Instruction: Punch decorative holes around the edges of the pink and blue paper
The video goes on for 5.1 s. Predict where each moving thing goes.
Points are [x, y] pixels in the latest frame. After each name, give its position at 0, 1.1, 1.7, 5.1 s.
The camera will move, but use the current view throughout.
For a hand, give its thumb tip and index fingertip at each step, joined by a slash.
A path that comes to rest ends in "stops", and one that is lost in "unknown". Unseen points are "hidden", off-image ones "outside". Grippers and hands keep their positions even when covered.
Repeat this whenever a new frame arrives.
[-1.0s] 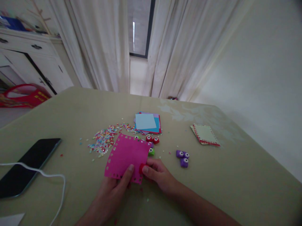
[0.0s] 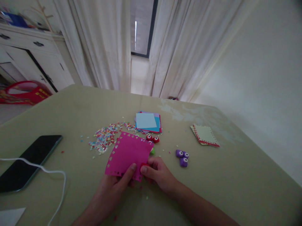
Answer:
pink paper with punched edges: [128, 156] [131, 159] [115, 153] [122, 169]
purple craft punch: [179, 153] [179, 153] [179, 153] [146, 168]
left hand: [135, 164]/[133, 179] [137, 168]/[137, 183] [128, 158]/[123, 177] [135, 171]/[134, 170]
right hand: [141, 169]/[143, 178] [141, 172]/[141, 183] [139, 170]/[139, 168] [142, 184]/[138, 167]

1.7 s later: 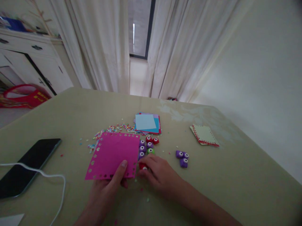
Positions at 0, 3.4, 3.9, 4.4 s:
pink paper with punched edges: [115, 156] [122, 172] [120, 171] [122, 167]
purple craft punch: [179, 154] [146, 170] [149, 169] [149, 168]
left hand: [128, 160]/[123, 180] [135, 173]/[134, 172] [127, 191]/[129, 181] [126, 177]/[130, 175]
right hand: [139, 172]/[139, 170] [142, 186]/[138, 169] [148, 174]/[140, 173] [148, 172]/[140, 169]

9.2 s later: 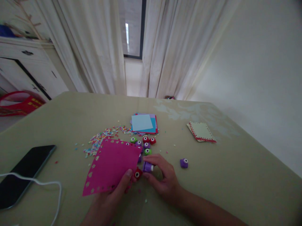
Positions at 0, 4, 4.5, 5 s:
pink paper with punched edges: [113, 165] [125, 170] stops
purple craft punch: [148, 167] [142, 173] stops
left hand: [126, 170]/[127, 173] [127, 188]/[134, 183] unknown
right hand: [145, 176]/[144, 163] [140, 175]/[137, 175] [140, 175]/[136, 172] [141, 175]/[137, 172]

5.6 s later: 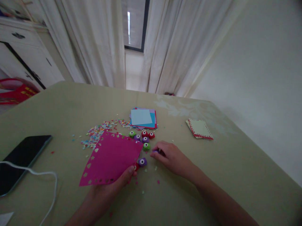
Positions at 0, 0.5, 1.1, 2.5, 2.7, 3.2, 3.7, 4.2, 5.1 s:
pink paper with punched edges: [112, 158] [106, 163] [106, 161] [108, 152] [110, 152] [111, 153] [119, 161] [119, 162] [115, 166]
purple craft punch: [181, 159] [182, 158] [156, 164] [153, 166] [149, 167] [148, 167] [148, 166] [150, 170] [148, 166]
left hand: [132, 165]/[131, 169] [127, 167]/[125, 166] [127, 163]/[124, 177] [125, 163]/[120, 188] [126, 164]/[119, 187] [128, 165]/[125, 187] [133, 175]/[130, 189] [132, 175]/[129, 190] [132, 177]/[129, 187]
right hand: [151, 155]/[153, 156] [181, 158]/[183, 149] [146, 174]/[147, 156] [147, 167]/[146, 162] [146, 174]/[145, 158] [140, 177]/[149, 159] [139, 182]/[147, 161] stops

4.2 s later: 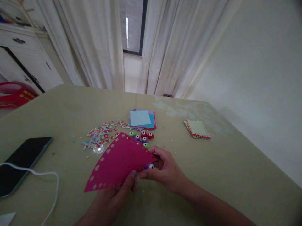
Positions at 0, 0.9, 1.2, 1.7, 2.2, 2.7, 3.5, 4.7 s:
pink paper with punched edges: [119, 161] [116, 165] [113, 174] [117, 171] [121, 167] [123, 161] [127, 162] [126, 162]
purple craft punch: [149, 166] [147, 162] [146, 163] [146, 164] [144, 168] [144, 164] [145, 170] [145, 171]
left hand: [133, 173]/[130, 189] [132, 175]/[130, 186] [133, 171]/[132, 176] unknown
right hand: [138, 179]/[145, 160] [139, 179]/[146, 158] [140, 180]/[144, 158] [140, 173]/[142, 162] [141, 178]/[141, 174] [142, 168]/[140, 168] [140, 175]/[140, 176] [140, 177]/[138, 173]

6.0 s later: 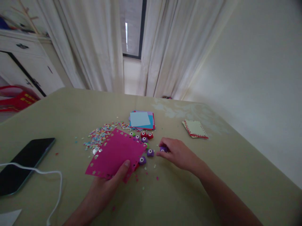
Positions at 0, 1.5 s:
pink paper with punched edges: [116, 154] [168, 121]
left hand: [127, 160]/[125, 160] [165, 148]/[165, 136]
right hand: [157, 154]/[161, 151] [174, 128]/[172, 132]

